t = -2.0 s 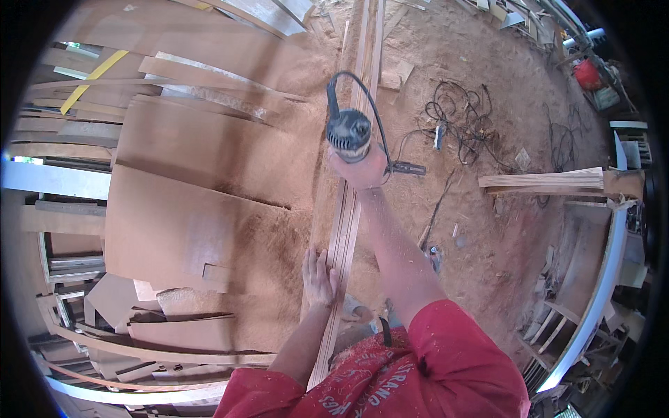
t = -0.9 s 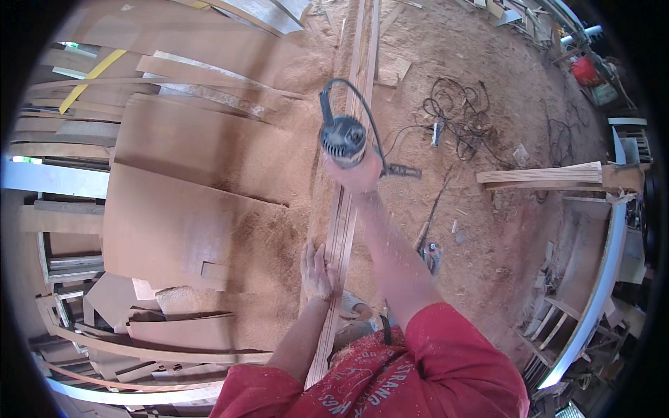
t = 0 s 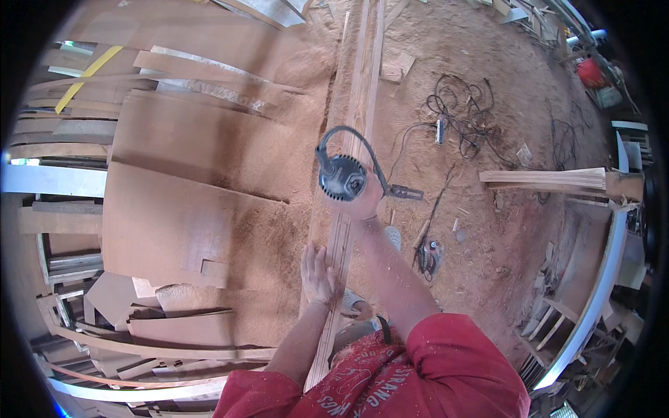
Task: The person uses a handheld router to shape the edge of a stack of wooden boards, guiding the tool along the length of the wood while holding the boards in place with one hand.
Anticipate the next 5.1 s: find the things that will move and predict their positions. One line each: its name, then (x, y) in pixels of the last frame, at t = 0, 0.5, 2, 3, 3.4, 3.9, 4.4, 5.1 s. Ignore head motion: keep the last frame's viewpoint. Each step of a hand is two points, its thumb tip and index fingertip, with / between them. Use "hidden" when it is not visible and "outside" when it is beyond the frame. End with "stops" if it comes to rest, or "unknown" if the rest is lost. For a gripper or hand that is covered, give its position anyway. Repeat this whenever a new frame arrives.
handheld corded trim router: (343, 181) (352, 133) (329, 265) (353, 174) (332, 288) (347, 202) (347, 164) (322, 265)
left hand: (330, 269)/(321, 247) (332, 269)/(322, 248) (320, 313)/(302, 300) (324, 317)/(309, 303) (320, 315)/(309, 300) (319, 319)/(307, 304) (316, 320)/(305, 306) (311, 322)/(303, 307)
right hand: (323, 191)/(346, 164) (335, 142)/(350, 123) (310, 279)/(329, 265) (325, 197)/(346, 183) (314, 293)/(327, 279) (322, 218)/(338, 200) (323, 187)/(346, 172) (309, 276)/(328, 255)

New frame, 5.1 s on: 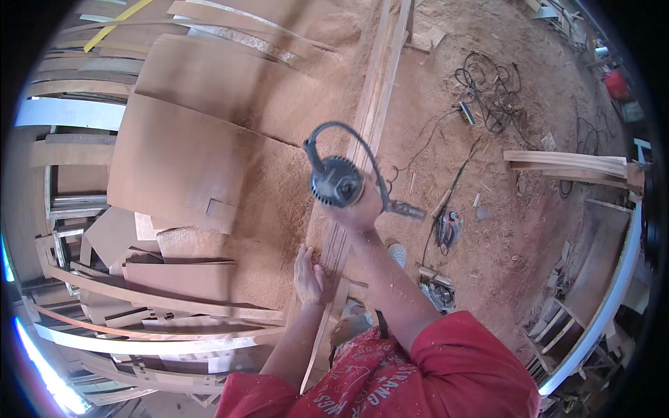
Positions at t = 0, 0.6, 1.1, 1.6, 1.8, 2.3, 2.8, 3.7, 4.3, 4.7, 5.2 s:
handheld corded trim router: (338, 185) (370, 82) (358, 139) (325, 254) (327, 247) (348, 170) (368, 108) (338, 220) (373, 110) (375, 78) (336, 232)
left hand: (316, 264)/(309, 247) (319, 265)/(310, 246) (321, 259)/(313, 240) (311, 297)/(301, 282) (312, 304)/(303, 290) (312, 306)/(304, 293) stops
right hand: (321, 197)/(345, 174) (346, 95)/(370, 83) (332, 154)/(359, 140) (306, 265)/(328, 252) (307, 258)/(329, 246) (327, 184)/(350, 170) (341, 127)/(365, 114) (319, 232)/(336, 215) (343, 126)/(361, 112) (346, 97)/(371, 88) (314, 240)/(336, 223)

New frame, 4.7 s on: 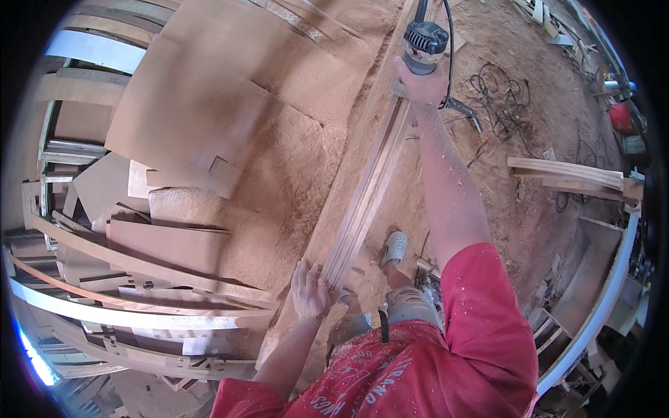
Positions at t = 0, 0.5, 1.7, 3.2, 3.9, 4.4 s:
handheld corded trim router: (422, 50) (368, 186) (424, 45) (419, 79) outside outside
left hand: (320, 280)/(315, 265) (321, 276)/(315, 262) (320, 284)/(313, 269) (324, 286)/(314, 273) (322, 297)/(312, 285) (322, 292)/(313, 281)
right hand: (395, 60)/(416, 59) (343, 191)/(368, 177) (397, 56)/(417, 50) (392, 81)/(408, 69) outside outside

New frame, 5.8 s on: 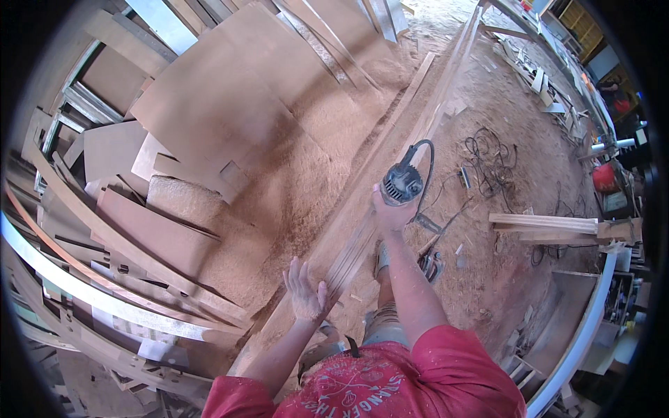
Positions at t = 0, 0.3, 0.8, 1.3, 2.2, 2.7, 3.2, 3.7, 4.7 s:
handheld corded trim router: (400, 187) (391, 200) (421, 143) (410, 164) (388, 182) (376, 211) (400, 168) (440, 109) (368, 235)
left hand: (323, 283)/(304, 263) (324, 282)/(305, 260) (324, 284)/(305, 261) (324, 285)/(307, 261) (321, 283)/(303, 261) (324, 280)/(308, 258) (322, 283)/(307, 260) (325, 288)/(308, 264) (310, 314)/(297, 294)
right hand: (375, 188)/(392, 180) (366, 200)/(385, 190) (392, 153)/(413, 158) (379, 174)/(400, 176) (366, 187)/(391, 178) (353, 215)/(373, 207) (378, 171)/(402, 162) (413, 113)/(428, 114) (337, 244)/(358, 239)

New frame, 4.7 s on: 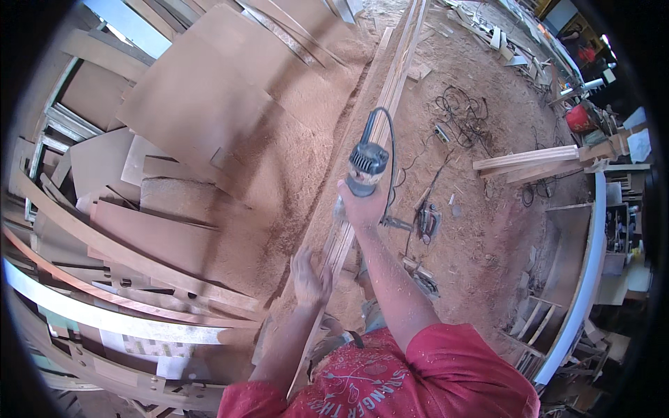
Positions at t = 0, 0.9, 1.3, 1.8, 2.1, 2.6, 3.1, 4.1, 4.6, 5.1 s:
handheld corded trim router: (365, 170) (351, 188) (366, 156) (336, 229) (351, 189) (364, 141) (333, 220) (372, 116) (340, 199) (350, 175)
left hand: (326, 266)/(308, 247) (323, 308)/(305, 287) (323, 305)/(308, 285) (326, 301)/(309, 282) (323, 303)/(307, 282) (322, 302)/(308, 278) stops
right hand: (339, 183)/(357, 177) (329, 199)/(346, 190) (339, 171)/(361, 165) (314, 240)/(336, 229) (328, 200)/(349, 191) (341, 155)/(361, 150) (315, 229)/(334, 219) (350, 126)/(371, 124) (319, 208)/(341, 199) (330, 184)/(351, 171)

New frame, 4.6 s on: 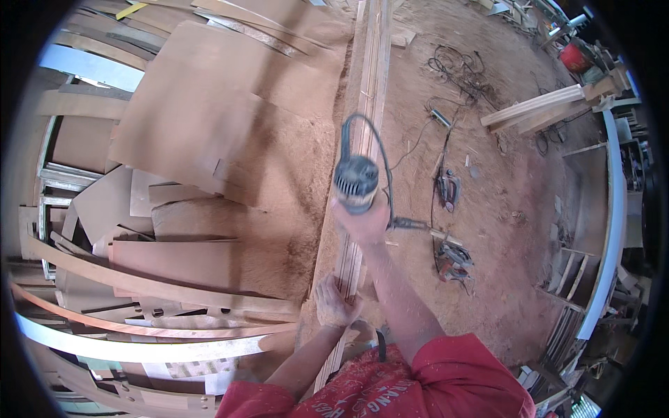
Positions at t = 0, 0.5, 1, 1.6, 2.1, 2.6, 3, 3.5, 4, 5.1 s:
handheld corded trim router: (355, 185) (361, 157) (368, 100) (359, 176) (357, 178) (365, 109) (373, 80) (347, 216) (340, 263) (359, 191)
left hand: (354, 295)/(333, 274) (354, 294)/(333, 273) (353, 295)/(332, 273) (354, 288)/(334, 272) (349, 287)/(332, 272) (349, 289)/(331, 272) (349, 288)/(334, 273) (340, 281)/(321, 265) (343, 333)/(323, 318) (348, 334)/(324, 316)
right hand: (335, 199)/(356, 184) (341, 171)/(361, 153) (348, 116)/(369, 105) (339, 190)/(358, 178) (337, 190)/(357, 173) (345, 123)/(366, 110) (353, 99)/(373, 89) (328, 233)/(349, 221) (323, 275)/(342, 262) (334, 215)/(353, 201)

